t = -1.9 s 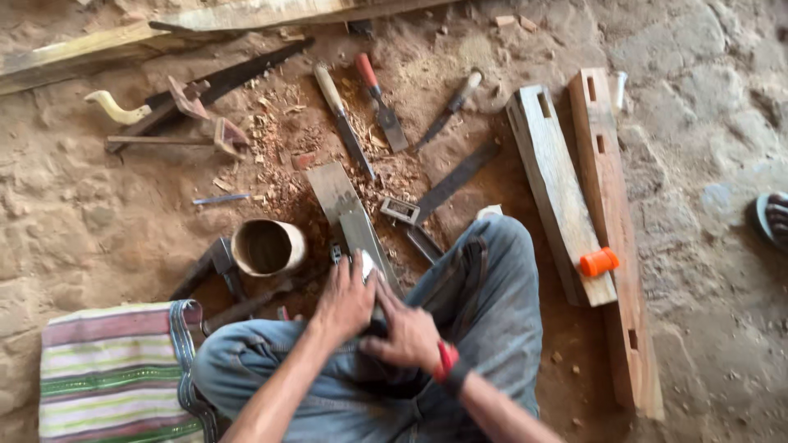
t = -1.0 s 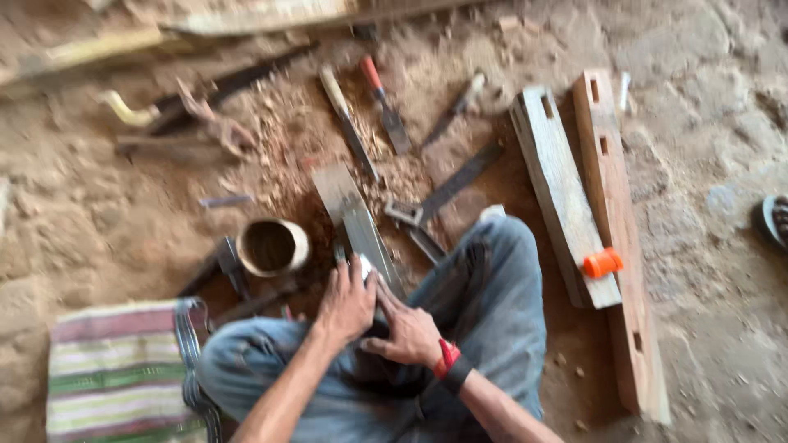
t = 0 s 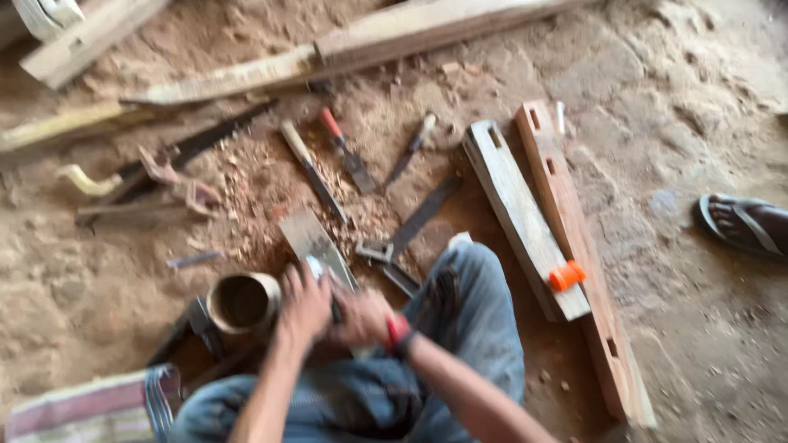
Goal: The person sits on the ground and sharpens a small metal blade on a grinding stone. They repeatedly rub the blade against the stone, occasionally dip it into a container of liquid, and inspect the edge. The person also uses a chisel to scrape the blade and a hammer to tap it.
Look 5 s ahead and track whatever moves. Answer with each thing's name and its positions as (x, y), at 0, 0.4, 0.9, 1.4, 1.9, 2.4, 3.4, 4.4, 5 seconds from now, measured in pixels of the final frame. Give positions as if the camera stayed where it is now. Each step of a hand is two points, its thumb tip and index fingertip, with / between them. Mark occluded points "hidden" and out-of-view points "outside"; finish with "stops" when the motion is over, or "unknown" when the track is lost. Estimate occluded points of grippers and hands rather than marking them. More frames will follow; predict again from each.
metal blade-holder sharpening jig: (325, 285) (326, 287) (322, 276) (303, 263) (222, 289) (232, 299) (232, 288) (358, 265) (364, 270)
left hand: (329, 303)/(328, 280) (328, 296)/(327, 274) (325, 293)/(323, 269) (305, 266)/(302, 247) (184, 292)/(226, 276) (187, 302)/(230, 281) (240, 295)/(224, 282) (355, 270)/(342, 243) (356, 276)/(346, 251)
right hand: (336, 346)/(335, 282) (336, 344)/(333, 283) (337, 333)/(330, 275) (326, 306)/(309, 248) (378, 255)/(382, 222) (375, 255)/(380, 224) (392, 236)/(398, 216) (368, 263)/(364, 261) (379, 256)/(367, 256)

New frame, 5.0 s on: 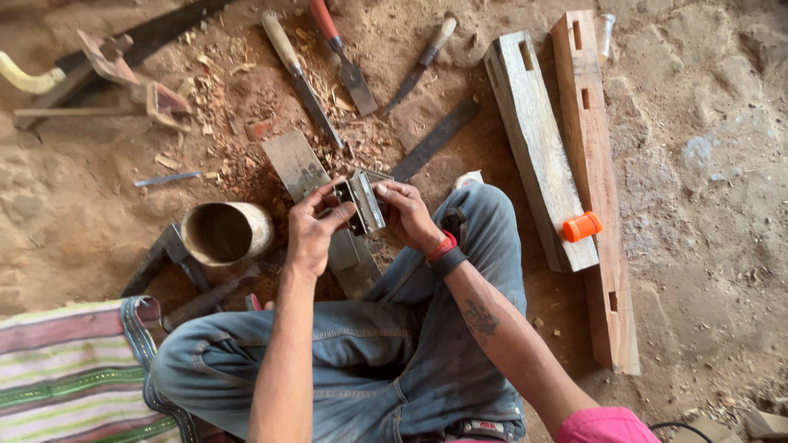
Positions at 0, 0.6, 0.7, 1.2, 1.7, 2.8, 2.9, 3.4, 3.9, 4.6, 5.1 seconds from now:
metal blade-holder sharpening jig: (362, 203) (376, 199) (383, 192) (386, 185) (386, 184) (374, 189) (374, 189) (372, 188) (372, 188) (373, 184) (368, 181)
small notched metal blade: (302, 240) (302, 240) (302, 240) hidden hidden hidden hidden (207, 226) (211, 230) (330, 193) (345, 191)
left hand: (354, 209)/(342, 180) (347, 202)/(339, 184) (325, 203)/(320, 189) (298, 242)/(299, 239) (292, 242)/(282, 231) unknown
right hand: (380, 188)/(365, 187) (392, 189)/(370, 185) (397, 184)/(373, 180) (403, 179)/(377, 171) (402, 176)/(376, 170) (389, 181)/(367, 173) (389, 181)/(367, 174) (386, 181)/(364, 173) (382, 179)/(366, 173) (385, 177)/(369, 168) (378, 178)/(366, 169)

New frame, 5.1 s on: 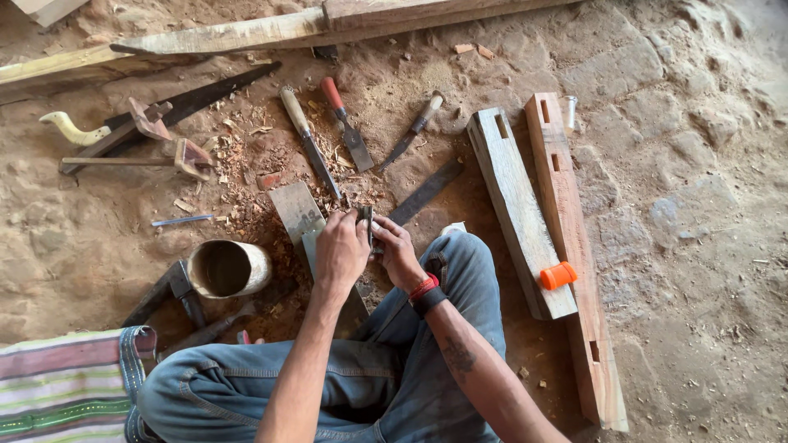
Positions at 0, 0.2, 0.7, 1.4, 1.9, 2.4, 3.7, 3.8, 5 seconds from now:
metal blade-holder sharpening jig: (366, 226) (367, 229) (371, 227) (365, 234) (392, 220) (393, 224) (392, 225) (391, 224) (384, 225)
small notched metal blade: (343, 230) (348, 229) (362, 227) (354, 235) (384, 219) (384, 224) (382, 224) (381, 224) (373, 230)
wide chisel with dark wooden handle: (207, 332) (207, 332) (207, 332) (207, 332) (207, 332) (209, 334) (206, 220) (231, 213) (288, 248)
left hand: (361, 226)/(353, 217) (359, 227)/(355, 219) (368, 263)/(358, 187) (361, 267)/(354, 198) (279, 250)/(274, 239) (229, 306)/(226, 321) (156, 244)/(142, 246) (206, 236)/(193, 240) (221, 256)/(221, 263)
right hand: (375, 224)/(365, 216) (376, 224)/(366, 216) (384, 223)/(365, 219) (367, 234)/(355, 224) (390, 224)/(382, 217) (390, 224)/(384, 216) (387, 220)/(380, 215) (388, 220)/(381, 214) (379, 226)/(373, 217)

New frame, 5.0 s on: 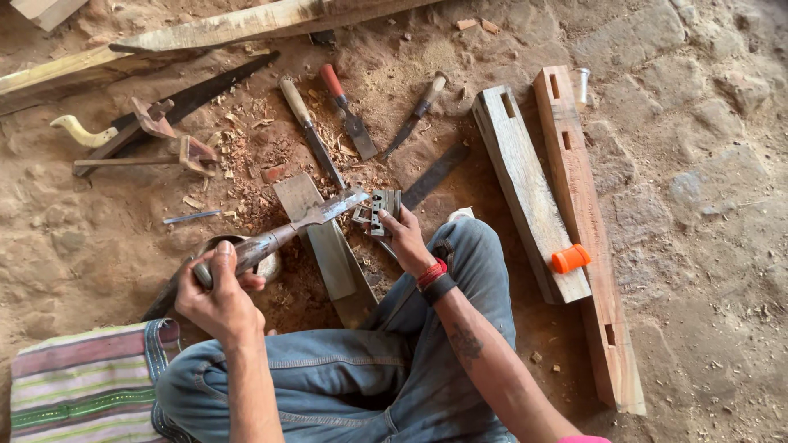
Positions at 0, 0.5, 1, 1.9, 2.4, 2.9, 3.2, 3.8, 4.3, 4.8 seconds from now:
small notched metal blade: (377, 214) (374, 217) (374, 221) (369, 230) (372, 226) (374, 224) (376, 222) (377, 217) (370, 227) (369, 226)
wide chisel with dark wooden handle: (283, 234) (293, 236) (290, 224) (308, 224) (305, 229) (300, 223) (302, 228) (292, 238) (301, 246) (291, 249)
left hand: (221, 246)/(221, 253) (231, 249)/(233, 257) (246, 231)/(224, 220) (294, 217)/(273, 193) (284, 223)/(264, 203) (273, 221)/(249, 174) (276, 213)/(261, 193) (277, 244)/(273, 210) (282, 266)/(281, 231) (272, 262)/(270, 235)
right hand: (382, 211)/(376, 201) (380, 211)/(374, 199) (376, 214)/(372, 203) (371, 220)/(365, 214) (376, 220)/(370, 214) (378, 220)/(371, 213) (377, 216)/(372, 210) (382, 215)/(375, 203) (374, 225)/(368, 215) (373, 224)/(367, 214)

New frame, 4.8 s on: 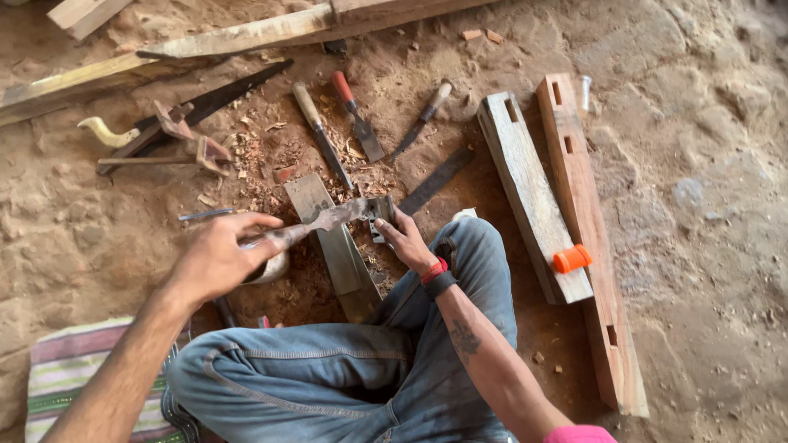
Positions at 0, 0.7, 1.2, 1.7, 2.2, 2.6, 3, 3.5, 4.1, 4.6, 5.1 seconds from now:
wide chisel with dark wooden handle: (299, 231) (297, 231) (299, 242) (304, 244) (299, 246) (307, 240) (306, 244) (308, 243) (312, 243) (315, 236) (315, 259)
left hand: (281, 252)/(280, 227) (276, 242)/(302, 220) (282, 256)/(276, 238) (274, 262)/(295, 239) (274, 269)/(279, 233) (284, 264)/(286, 235) (278, 271)/(296, 244) (280, 269)/(291, 234) (284, 268)/(305, 243) (289, 265)/(306, 237) (296, 282)/(293, 259)
right hand: (378, 221)/(373, 213) (376, 225)/(371, 223) (368, 233)/(364, 229) (371, 231)/(364, 226) (365, 233)/(364, 231) (372, 228)/(367, 223) (373, 229)/(368, 227) (373, 226)/(368, 224) (375, 225)/(370, 225) (380, 217)/(373, 209) (387, 212)/(380, 203)

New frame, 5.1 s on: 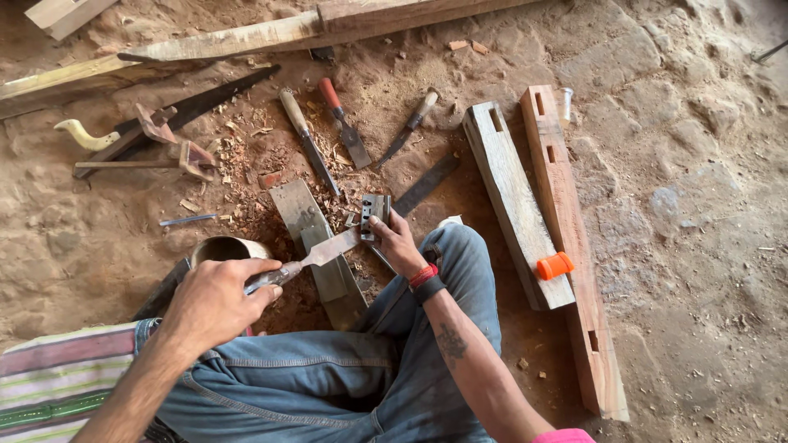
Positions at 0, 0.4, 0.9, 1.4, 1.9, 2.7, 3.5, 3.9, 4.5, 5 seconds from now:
metal blade-holder sharpening jig: (377, 215) (377, 211) (377, 216) (393, 212) stops
small notched metal blade: (367, 218) (367, 213) (367, 218) (385, 210) stops
wide chisel with dark wooden handle: (299, 266) (304, 268) (297, 244) (337, 214) (329, 208) (332, 202) (335, 200) (334, 201) (334, 207) (337, 208)
left hand: (279, 289)/(277, 266) (284, 291)/(280, 267) (282, 259)/(277, 234) (338, 218)/(312, 174) (319, 194)/(296, 166) (316, 198)/(307, 172) (328, 192)/(305, 162) (332, 205)/(320, 171) (327, 203)/(308, 173) (329, 205)/(320, 182)
right hand: (373, 218)/(367, 209) (374, 219)/(367, 209) (373, 219)/(368, 209) (391, 211)/(385, 208) stops

